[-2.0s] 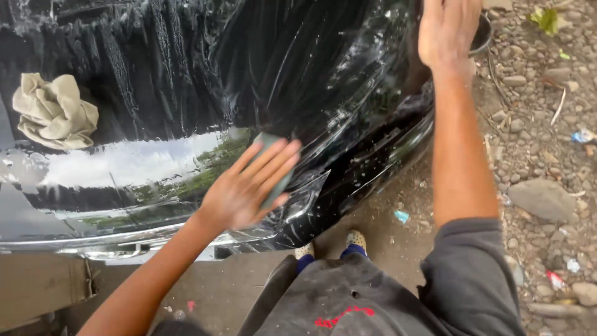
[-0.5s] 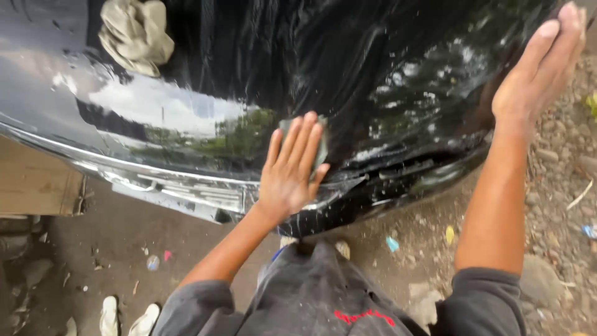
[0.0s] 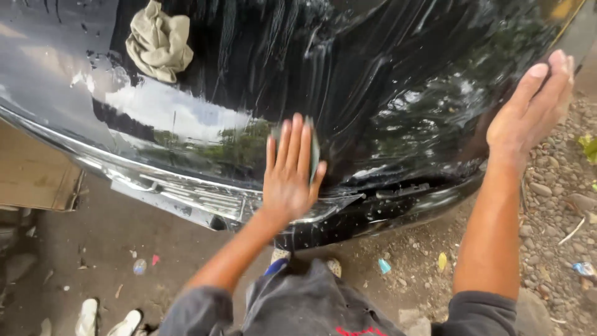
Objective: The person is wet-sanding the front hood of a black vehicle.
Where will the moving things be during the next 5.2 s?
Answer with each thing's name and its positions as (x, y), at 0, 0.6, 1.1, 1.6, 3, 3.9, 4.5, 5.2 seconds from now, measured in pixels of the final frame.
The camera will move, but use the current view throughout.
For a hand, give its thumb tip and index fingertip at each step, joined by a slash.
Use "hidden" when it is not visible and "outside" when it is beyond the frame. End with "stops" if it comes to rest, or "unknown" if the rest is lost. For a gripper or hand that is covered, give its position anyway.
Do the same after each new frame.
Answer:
gray-green sanding pad: (297, 149) (402, 25) (452, 15) (474, 54) (361, 116) (338, 130) (298, 232) outside
left hand: (329, 150)/(310, 111) (423, 51)/(410, 3) (469, 50)/outside (481, 94)/(488, 38) (387, 135)/(372, 92) (359, 151)/(347, 107) (274, 236)/(301, 209) (260, 127)/(256, 82)
right hand: (541, 70)/(556, 54) (540, 67)/(556, 53) (549, 58)/(567, 43) (560, 64)/(564, 48) (546, 77)/(546, 62) (541, 81)/(554, 63) (307, 232)/(307, 189) (360, 25)/outside

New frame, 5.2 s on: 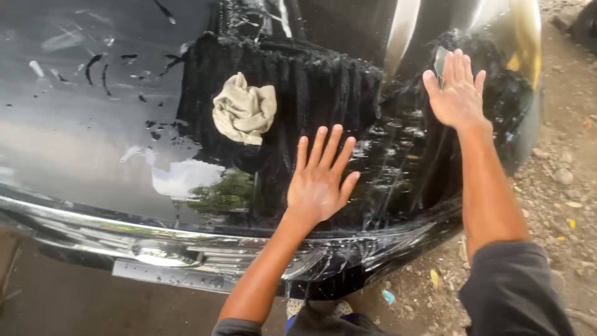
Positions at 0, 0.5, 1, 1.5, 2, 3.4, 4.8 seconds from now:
gray-green sanding pad: (449, 67) (429, 72) (392, 120) (359, 181) (390, 168) (512, 140) (408, 107)
crumpled beige cloth: (244, 109) (244, 109) (244, 109) (244, 109) (244, 109) (244, 109) (271, 125)
left hand: (357, 172)/(350, 135) (355, 168)/(351, 135) (352, 166)/(351, 136) (345, 161)/(345, 134) (352, 166)/(350, 140) (442, 163)/(441, 122) (292, 144)/(282, 111)
right hand: (421, 87)/(441, 61) (404, 94)/(427, 67) (383, 130)/(410, 97) (355, 171)/(375, 131) (387, 170)/(412, 137) (480, 155)/(512, 133) (377, 130)/(405, 105)

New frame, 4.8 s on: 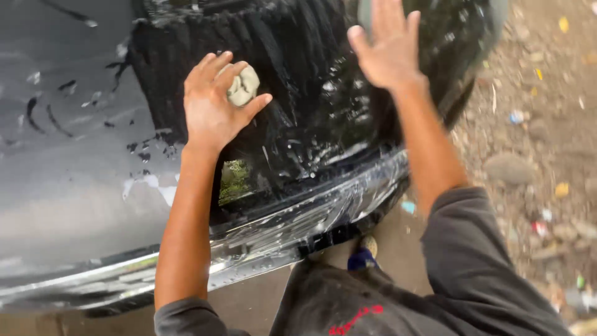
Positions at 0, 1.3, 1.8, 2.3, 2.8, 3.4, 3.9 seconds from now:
gray-green sanding pad: (374, 15) (324, 90) (317, 123) (310, 136) (385, 76) (460, 23) (431, 75)
crumpled beige cloth: (237, 86) outside (328, 38) (211, 121) (214, 127) (211, 124) (282, 141)
left hand: (266, 99)/(243, 65) (377, 9)/outside (337, 46)/(325, 37) (235, 111)/(216, 108) (233, 117)/(213, 110) (231, 116)/(215, 115) (298, 125)/(290, 124)
right hand: (350, 52)/(369, 15) (319, 98)/(342, 60) (315, 117)/(324, 67) (312, 153)/(320, 109) (365, 103)/(376, 77) (434, 59)/(450, 26) (436, 83)/(447, 43)

